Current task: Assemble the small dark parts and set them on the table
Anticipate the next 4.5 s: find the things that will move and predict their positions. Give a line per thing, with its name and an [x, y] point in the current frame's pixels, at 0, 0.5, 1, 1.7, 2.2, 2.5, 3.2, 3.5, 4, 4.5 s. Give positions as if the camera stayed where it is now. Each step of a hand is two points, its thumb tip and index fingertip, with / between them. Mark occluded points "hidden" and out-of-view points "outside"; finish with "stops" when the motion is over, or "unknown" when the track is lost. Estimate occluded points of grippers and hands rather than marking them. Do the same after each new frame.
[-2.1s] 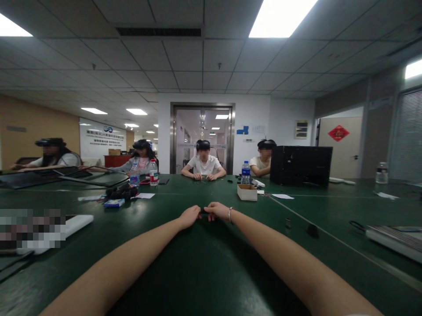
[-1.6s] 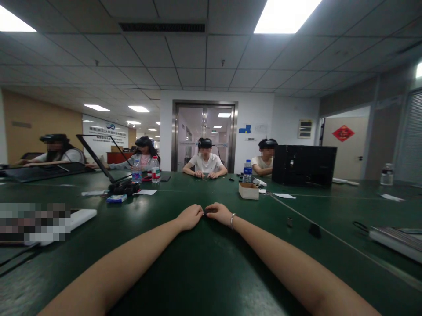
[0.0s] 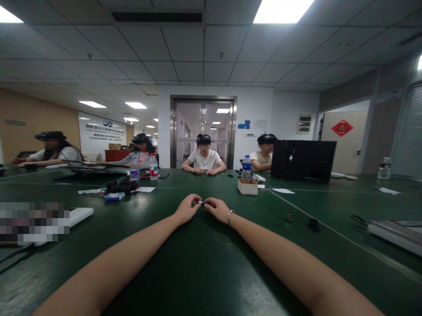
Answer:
left hand: [200, 204]/[201, 201] [200, 200]/[198, 209] [199, 199]/[198, 211] [197, 199]/[199, 205] stops

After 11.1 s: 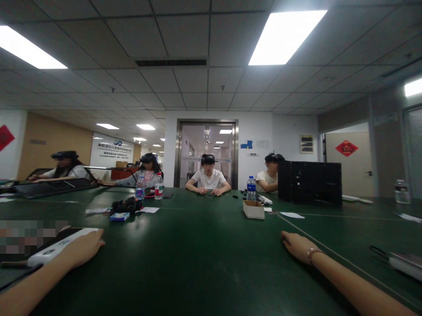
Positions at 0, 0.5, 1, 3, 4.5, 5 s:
right hand: [285, 242]/[283, 241] [237, 234]/[234, 232] [207, 235]/[207, 230] [208, 216]/[215, 222] [211, 223]/[211, 219] [212, 217]/[213, 223]

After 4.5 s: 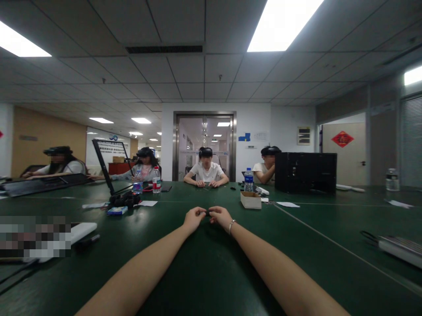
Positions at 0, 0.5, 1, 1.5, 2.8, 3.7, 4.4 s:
right hand: [209, 214]/[209, 210] [210, 209]/[211, 215] [210, 210]/[210, 211] [211, 206]/[211, 212] [209, 211]/[211, 213] [210, 208]/[211, 215] [208, 213]/[210, 212]

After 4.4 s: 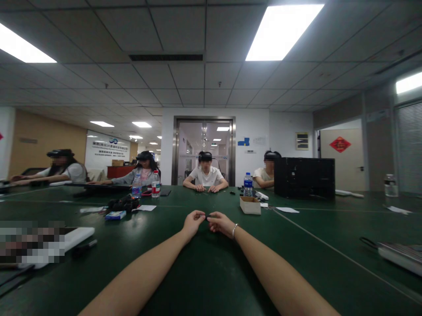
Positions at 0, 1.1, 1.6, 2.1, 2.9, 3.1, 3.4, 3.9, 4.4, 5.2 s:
left hand: [206, 217]/[205, 215] [206, 217]/[205, 215] [206, 215]/[205, 215] [203, 213]/[203, 223] [203, 213]/[203, 219] [203, 214]/[203, 221] [202, 213]/[202, 224] [203, 213]/[202, 225] [204, 216]/[205, 215] [207, 216]/[204, 225]
right hand: [207, 218]/[209, 218] [209, 212]/[212, 223] [210, 211]/[212, 222] [208, 218]/[210, 218] [208, 219]/[210, 216] [208, 220]/[210, 217] [208, 222]/[209, 217] [208, 224]/[209, 217] [211, 212]/[209, 221] [203, 225]/[208, 222]

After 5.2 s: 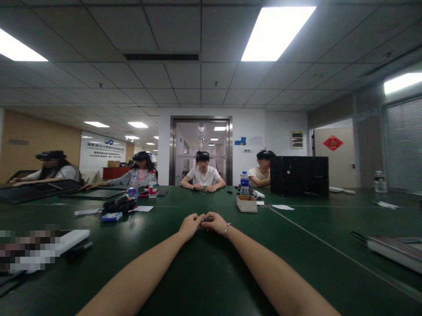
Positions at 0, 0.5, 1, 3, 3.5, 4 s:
black plastic part: [75, 253] [75, 253] [75, 253] hidden hidden [202, 217]
black plastic part: [206, 219] hidden hidden hidden hidden [301, 239]
small metal clip: [200, 219] hidden hidden hidden hidden [287, 235]
left hand: [204, 215]/[201, 224] [204, 216]/[202, 231] [193, 233]/[185, 236] [175, 228]/[176, 227] [214, 229]/[214, 226] [199, 208]/[201, 209]
right hand: [200, 224]/[205, 221] [203, 219]/[202, 224] [218, 210]/[222, 210] unknown

